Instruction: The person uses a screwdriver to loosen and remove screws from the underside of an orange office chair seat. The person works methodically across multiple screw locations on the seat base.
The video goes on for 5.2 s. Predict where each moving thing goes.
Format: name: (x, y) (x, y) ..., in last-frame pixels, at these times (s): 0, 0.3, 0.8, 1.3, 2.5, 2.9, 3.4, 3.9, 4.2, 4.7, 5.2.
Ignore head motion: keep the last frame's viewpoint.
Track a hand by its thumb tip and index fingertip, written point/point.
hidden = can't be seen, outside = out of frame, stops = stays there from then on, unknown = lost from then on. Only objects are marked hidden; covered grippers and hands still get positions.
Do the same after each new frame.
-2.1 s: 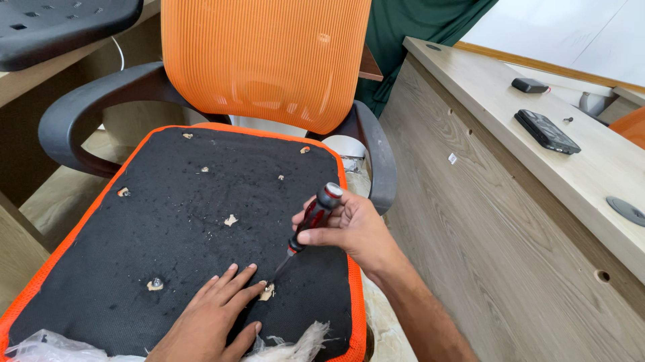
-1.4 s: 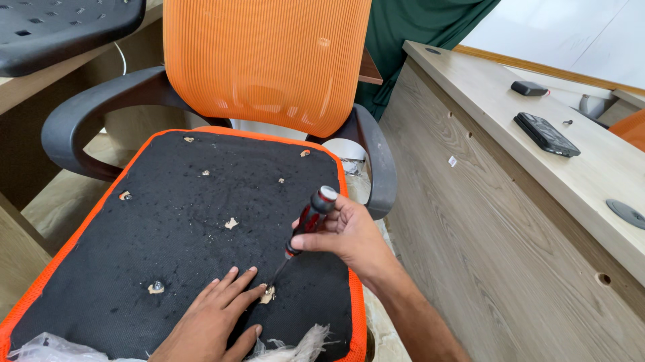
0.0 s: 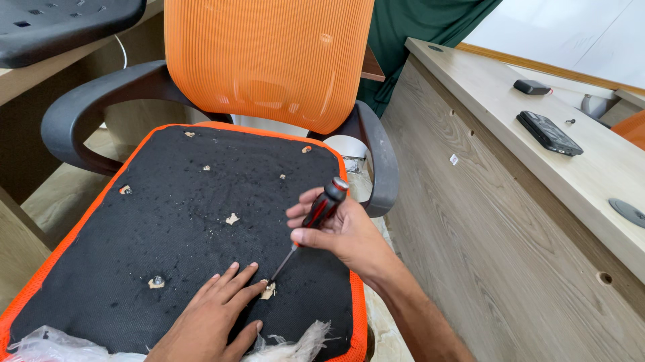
red and black screwdriver: (310, 221) (311, 222) (307, 225) (310, 222) (306, 228) (308, 224) (306, 220) (309, 228) (307, 225) (308, 221) (304, 233)
left hand: (256, 327)/(263, 279) (256, 327)/(263, 279) (257, 327)/(262, 280) (257, 329)/(264, 280) (254, 330)/(261, 282) (172, 318)/(200, 320) (247, 316)/(255, 287) (253, 331)/(265, 295) (251, 329)/(262, 289) (248, 333)/(260, 286) (255, 330)/(265, 286)
right hand: (301, 235)/(305, 201) (300, 232)/(307, 204) (302, 241)/(301, 214) (304, 234)/(307, 197) (296, 243)/(299, 223) (300, 232)/(311, 208) (304, 235)/(300, 202) (297, 242)/(303, 219) (300, 243)/(303, 215) (305, 232)/(305, 200) (293, 253)/(295, 225)

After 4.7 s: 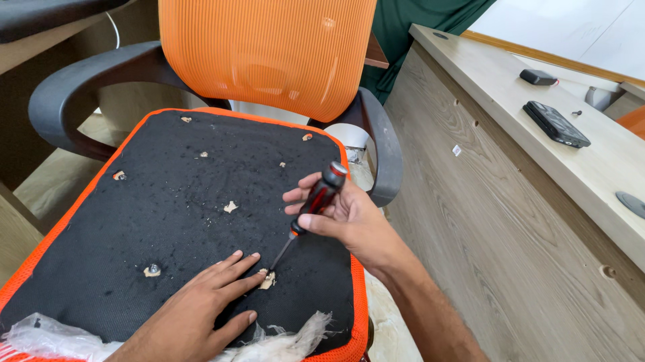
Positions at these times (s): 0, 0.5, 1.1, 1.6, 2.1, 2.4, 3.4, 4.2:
right hand: (305, 220)/(306, 187) (294, 242)/(295, 213) (302, 228)/(302, 195) (303, 223)/(308, 190) (305, 230)/(296, 201) (303, 225)/(301, 191) (308, 218)/(304, 186) (301, 222)/(307, 194)

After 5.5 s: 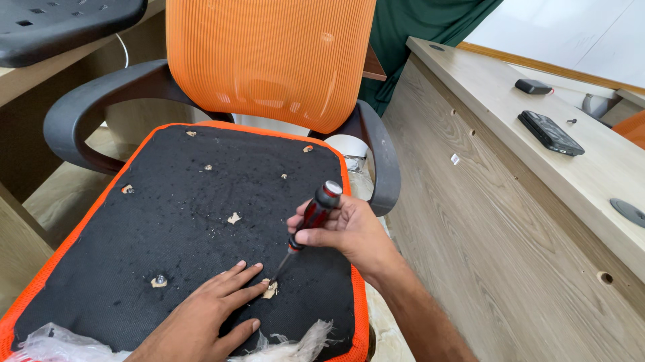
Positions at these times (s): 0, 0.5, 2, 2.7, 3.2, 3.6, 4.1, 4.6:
right hand: (301, 237)/(301, 209) (305, 232)/(308, 199) (302, 237)/(307, 202) (305, 237)/(311, 204) (304, 233)/(302, 198) (303, 236)/(300, 212) (305, 231)/(311, 204) (314, 231)/(304, 203)

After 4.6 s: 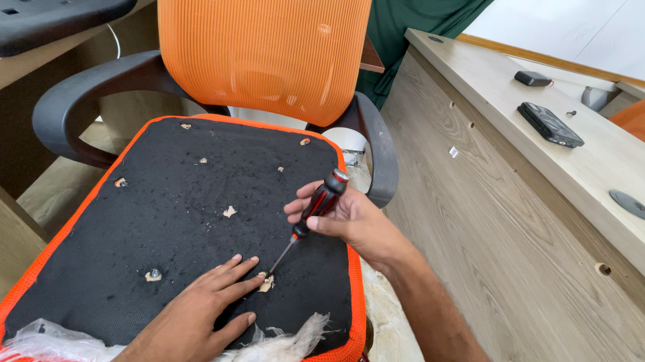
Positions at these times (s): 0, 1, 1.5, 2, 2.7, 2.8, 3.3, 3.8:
right hand: (311, 224)/(301, 196) (304, 227)/(299, 190) (301, 224)/(310, 197) (300, 228)/(295, 190) (300, 231)/(293, 201) (299, 227)/(303, 205) (302, 229)/(296, 195) (298, 222)/(304, 202)

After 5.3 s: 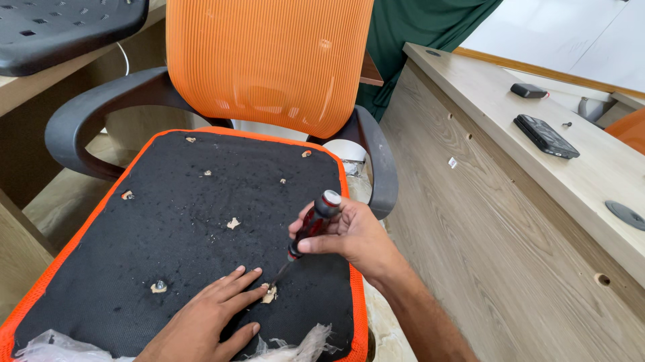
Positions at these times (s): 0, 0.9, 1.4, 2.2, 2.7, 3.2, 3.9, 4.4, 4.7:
right hand: (299, 246)/(300, 220) (302, 241)/(297, 207) (301, 236)/(310, 206) (304, 241)/(298, 210) (304, 236)/(308, 205) (302, 244)/(301, 217) (300, 247)/(301, 214) (306, 237)/(308, 201) (306, 226)/(313, 199)

